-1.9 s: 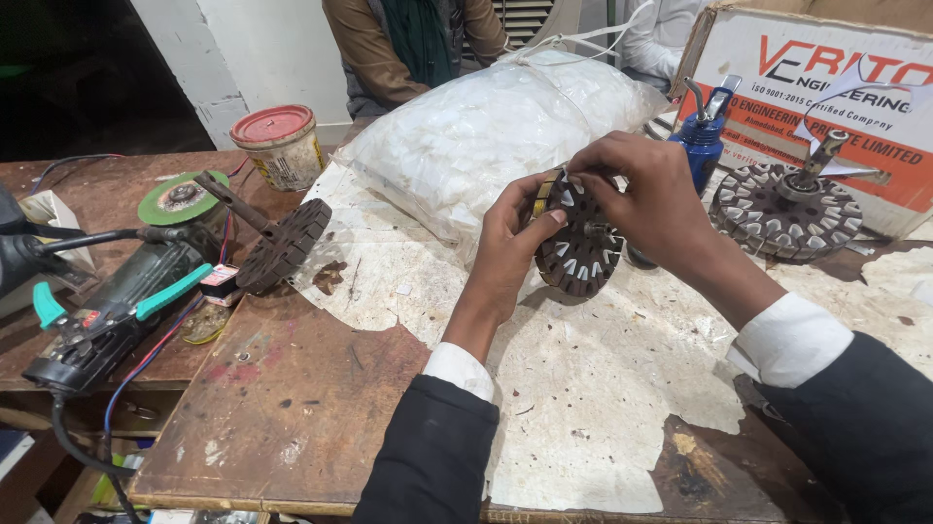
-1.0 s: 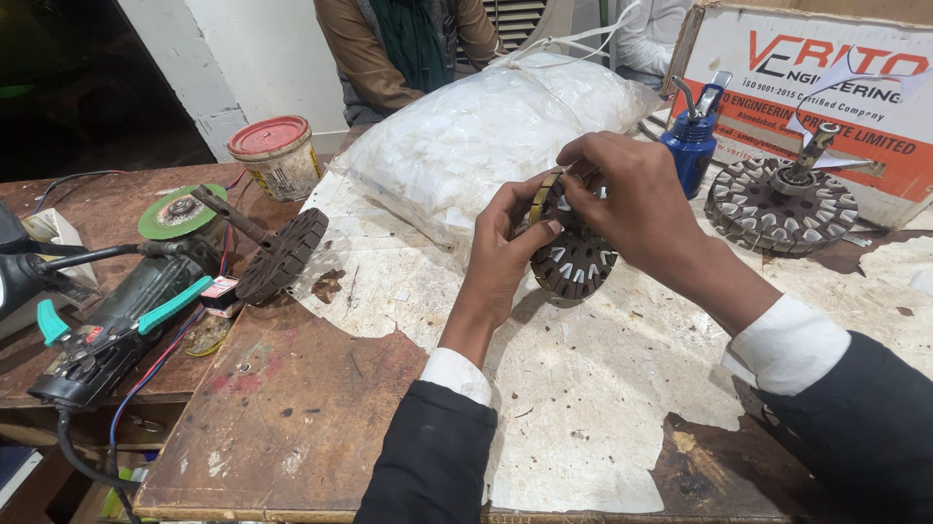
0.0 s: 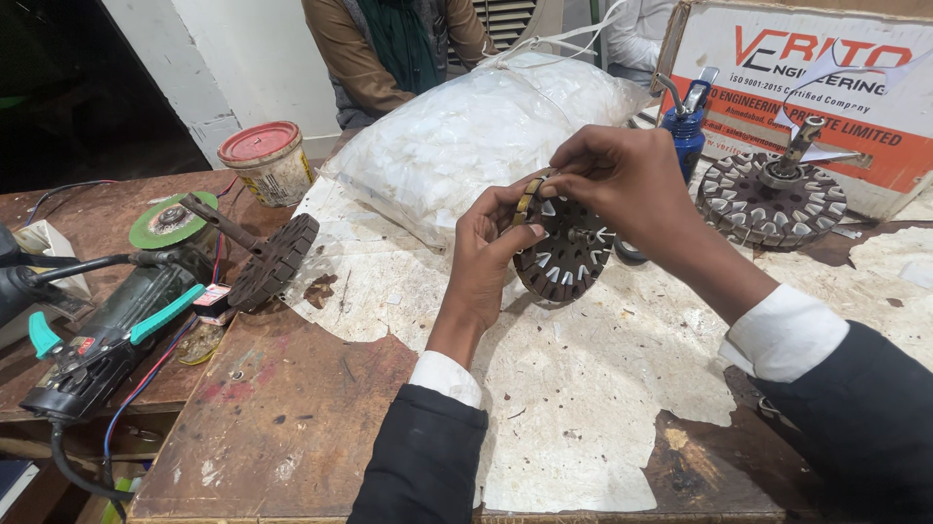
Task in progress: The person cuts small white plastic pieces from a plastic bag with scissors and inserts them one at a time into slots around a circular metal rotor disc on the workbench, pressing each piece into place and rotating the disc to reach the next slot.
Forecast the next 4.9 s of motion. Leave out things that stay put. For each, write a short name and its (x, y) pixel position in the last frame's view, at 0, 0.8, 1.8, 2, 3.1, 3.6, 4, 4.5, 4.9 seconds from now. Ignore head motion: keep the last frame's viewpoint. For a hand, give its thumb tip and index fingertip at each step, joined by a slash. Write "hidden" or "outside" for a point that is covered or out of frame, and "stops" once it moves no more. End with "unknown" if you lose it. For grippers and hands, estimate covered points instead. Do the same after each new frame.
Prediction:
left hand: (538, 228)/(536, 197) (541, 232)/(540, 196) (564, 199)/(550, 183) (554, 192)/(550, 192) (545, 196)/(545, 203) (545, 192)/(543, 190) (541, 190)/(534, 192) stops
right hand: (548, 181)/(553, 164) (556, 190)/(557, 180) (544, 236)/(541, 171) (542, 246)/(545, 177) (542, 251)/(551, 188) stops

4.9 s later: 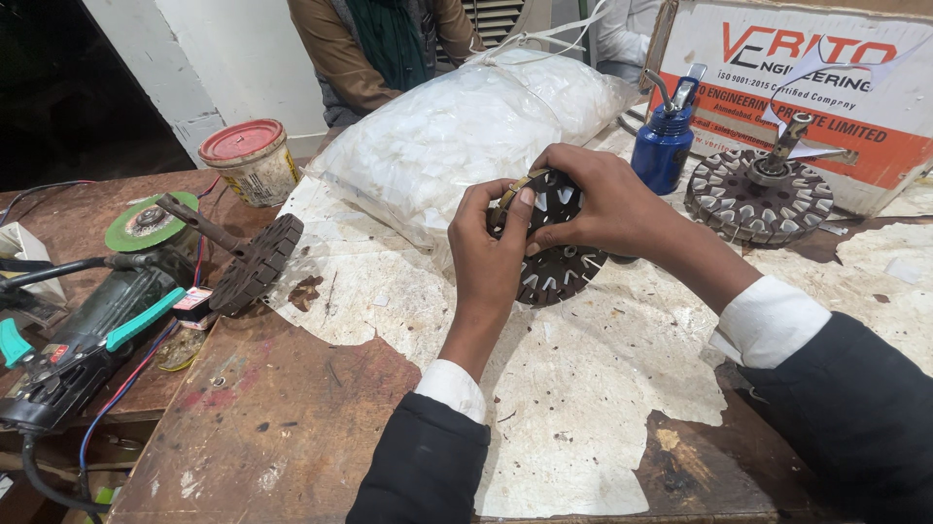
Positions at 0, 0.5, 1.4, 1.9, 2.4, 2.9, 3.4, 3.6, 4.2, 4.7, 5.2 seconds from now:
slotted metal rotor disc with white inserts: (553, 239) (549, 240) (551, 238) (551, 238) (550, 237) (549, 232) (549, 234) (549, 235) (548, 234) (549, 233) (525, 235)
black-handled scissors: (624, 258) (624, 258) (624, 258) (624, 258) (624, 258) (624, 258) (630, 220) (631, 220) (630, 219) (642, 199) (571, 149)
left hand: (528, 190)/(519, 187) (496, 195)/(516, 189) (496, 192)/(514, 201) (494, 195)/(506, 204) (497, 190)/(511, 200) (529, 195)/(508, 188) (516, 191)/(504, 204) (511, 194)/(496, 208) (504, 194)/(495, 210) (502, 200)/(500, 214) (473, 192)/(473, 205)
right hand: (532, 248)/(541, 182) (530, 228)/(523, 178) (527, 199)/(523, 175) (528, 198)/(524, 174) (547, 185)/(520, 167) (605, 220)/(638, 188) (611, 248)/(645, 218) (611, 249)/(645, 221) (609, 248)/(643, 220) (601, 178)/(604, 195) (581, 153)/(547, 147)

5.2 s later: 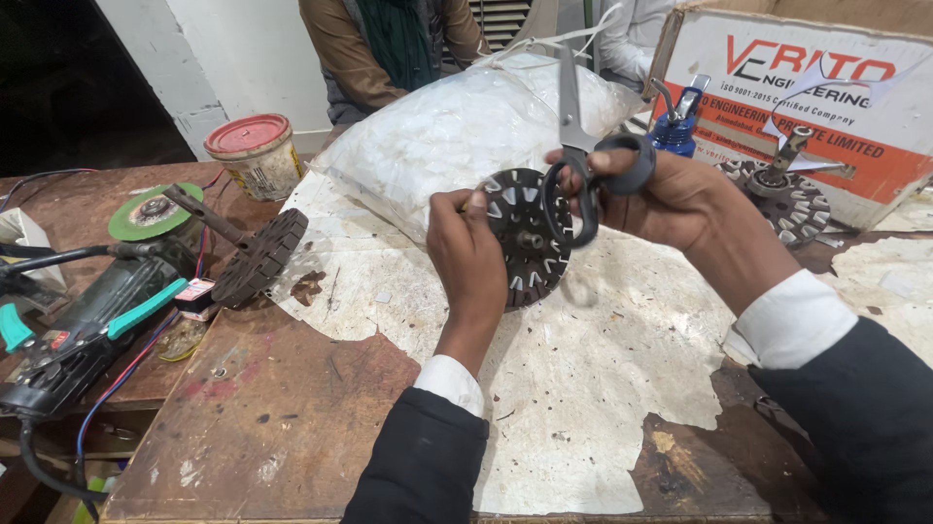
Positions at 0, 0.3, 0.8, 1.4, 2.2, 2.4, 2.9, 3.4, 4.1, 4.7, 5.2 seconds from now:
slotted metal rotor disc with white inserts: (526, 237) (539, 234) (571, 245) (566, 223) (546, 208) (549, 209) (547, 216) (546, 216) (550, 215) (557, 209) (561, 204)
black-handled scissors: (579, 153) (576, 135) (610, 112) (628, 112) (624, 164) (630, 173) (629, 176) (630, 171) (631, 169) (629, 174) (628, 166)
left hand: (475, 193)/(475, 206) (496, 191)/(491, 202) (535, 197)/(528, 203) (536, 193)/(523, 196) (535, 181)/(518, 187) (538, 178)/(530, 176) (539, 178)/(536, 180) (538, 177)/(537, 181) (544, 180)/(543, 183) (554, 183)/(552, 183) (560, 187)/(559, 174)
right hand: (585, 157)/(551, 151) (563, 192)/(552, 115) (580, 175)/(593, 67) (593, 143)/(600, 87) (623, 245)/(641, 150) (640, 258)/(652, 174) (636, 273)/(656, 169) (671, 241)/(647, 166) (680, 246)/(666, 166) (654, 274)/(670, 168) (674, 235)/(663, 156)

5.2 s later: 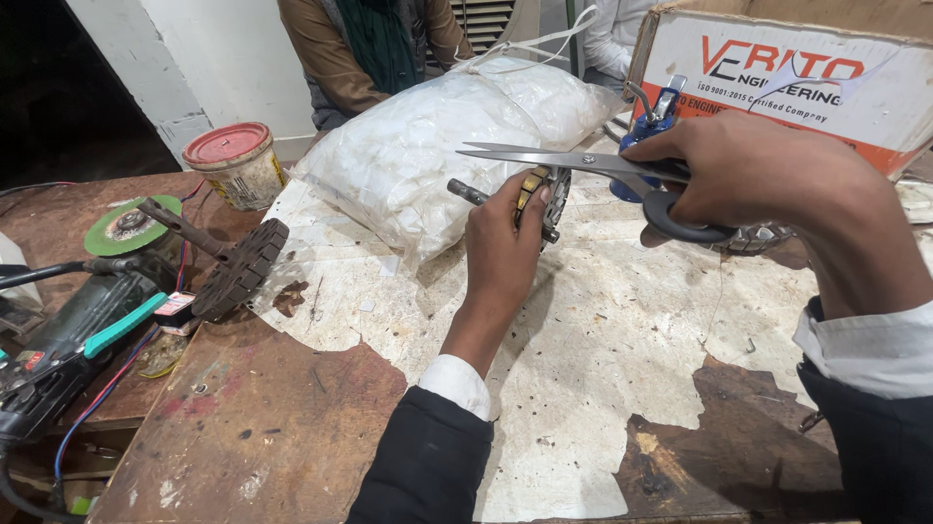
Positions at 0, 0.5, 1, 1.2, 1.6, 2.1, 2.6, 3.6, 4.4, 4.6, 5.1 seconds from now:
slotted metal rotor disc with white inserts: (545, 207) (536, 209) (531, 216) (532, 216) (531, 217) (531, 215) (536, 215) (532, 256) stops
black-handled scissors: (608, 167) (626, 169) (616, 177) (614, 175) (613, 173) (606, 169) (640, 240) (697, 264) stops
left hand: (543, 189)/(542, 177) (527, 183)/(525, 175) (519, 180)/(515, 189) (520, 180)/(518, 188) (517, 181)/(514, 187) (519, 182)/(518, 178) (525, 185)/(521, 178) (503, 191)/(515, 203) (510, 186)/(520, 198) stops
right hand: (656, 235)/(644, 156) (643, 258)/(665, 189) (638, 278)/(623, 161) (642, 276)/(625, 162) (644, 271)/(626, 160) (624, 253)/(619, 164) (649, 281)/(640, 203) (535, 186)/(499, 178) (534, 190)/(509, 183) (536, 192)/(511, 186) (542, 197)/(514, 186)

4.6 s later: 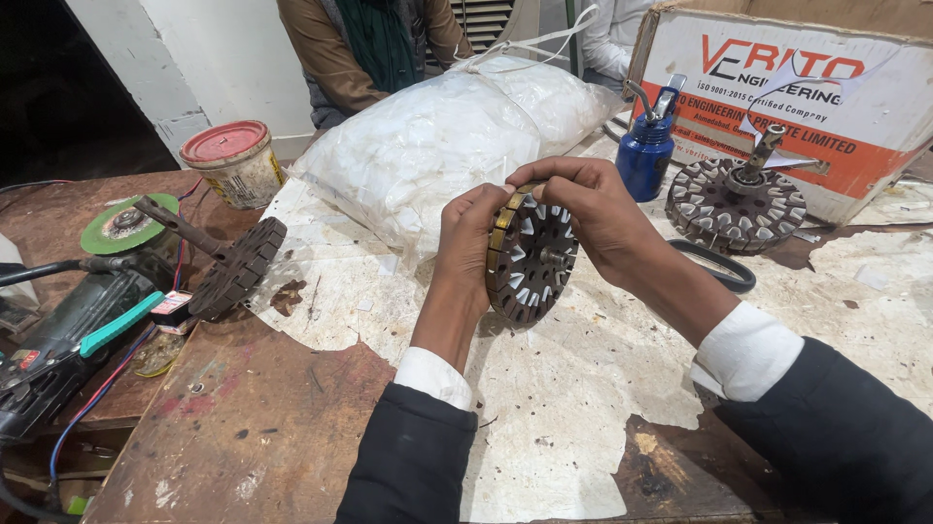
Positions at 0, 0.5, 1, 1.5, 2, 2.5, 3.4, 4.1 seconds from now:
right hand: (535, 191)/(510, 185) (542, 197)/(514, 185) (540, 198)/(511, 186) (550, 199)/(510, 179) (536, 185)/(511, 173) (537, 188)/(509, 174) (529, 193)/(509, 175) (524, 173)/(504, 159)

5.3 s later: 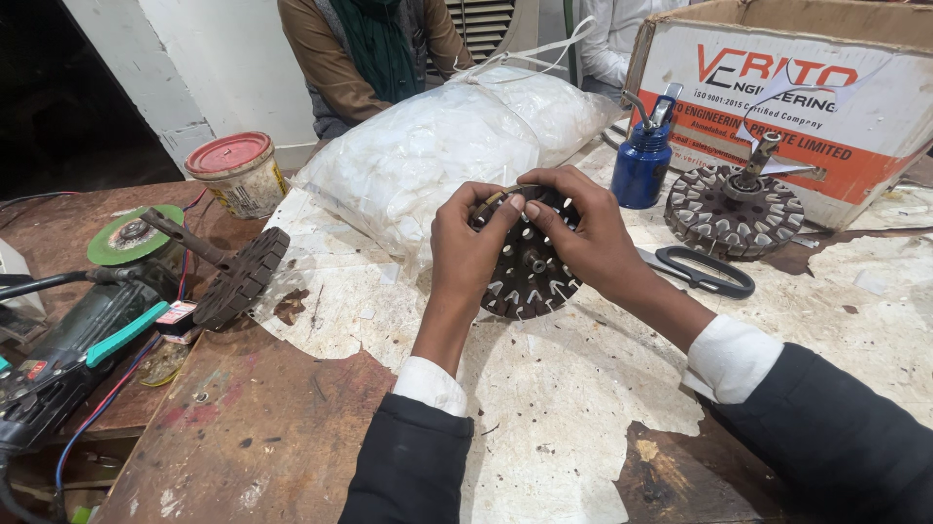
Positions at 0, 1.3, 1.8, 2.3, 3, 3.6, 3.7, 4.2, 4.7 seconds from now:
slotted metal rotor disc with white inserts: (528, 255) (529, 258) (528, 257) (533, 270) (536, 269) (541, 268) (541, 268) (545, 265) (548, 260)
left hand: (519, 200)/(508, 200) (492, 195)/(512, 204) (494, 190)/(512, 200) (491, 204)/(508, 210) stops
right hand: (517, 201)/(510, 173) (510, 207)/(528, 177) (513, 210)/(516, 199) (508, 218)/(509, 200) (511, 219)/(506, 198) (513, 217)/(508, 196) (515, 217)/(510, 196) (520, 214)/(522, 201) (527, 209)/(555, 207)

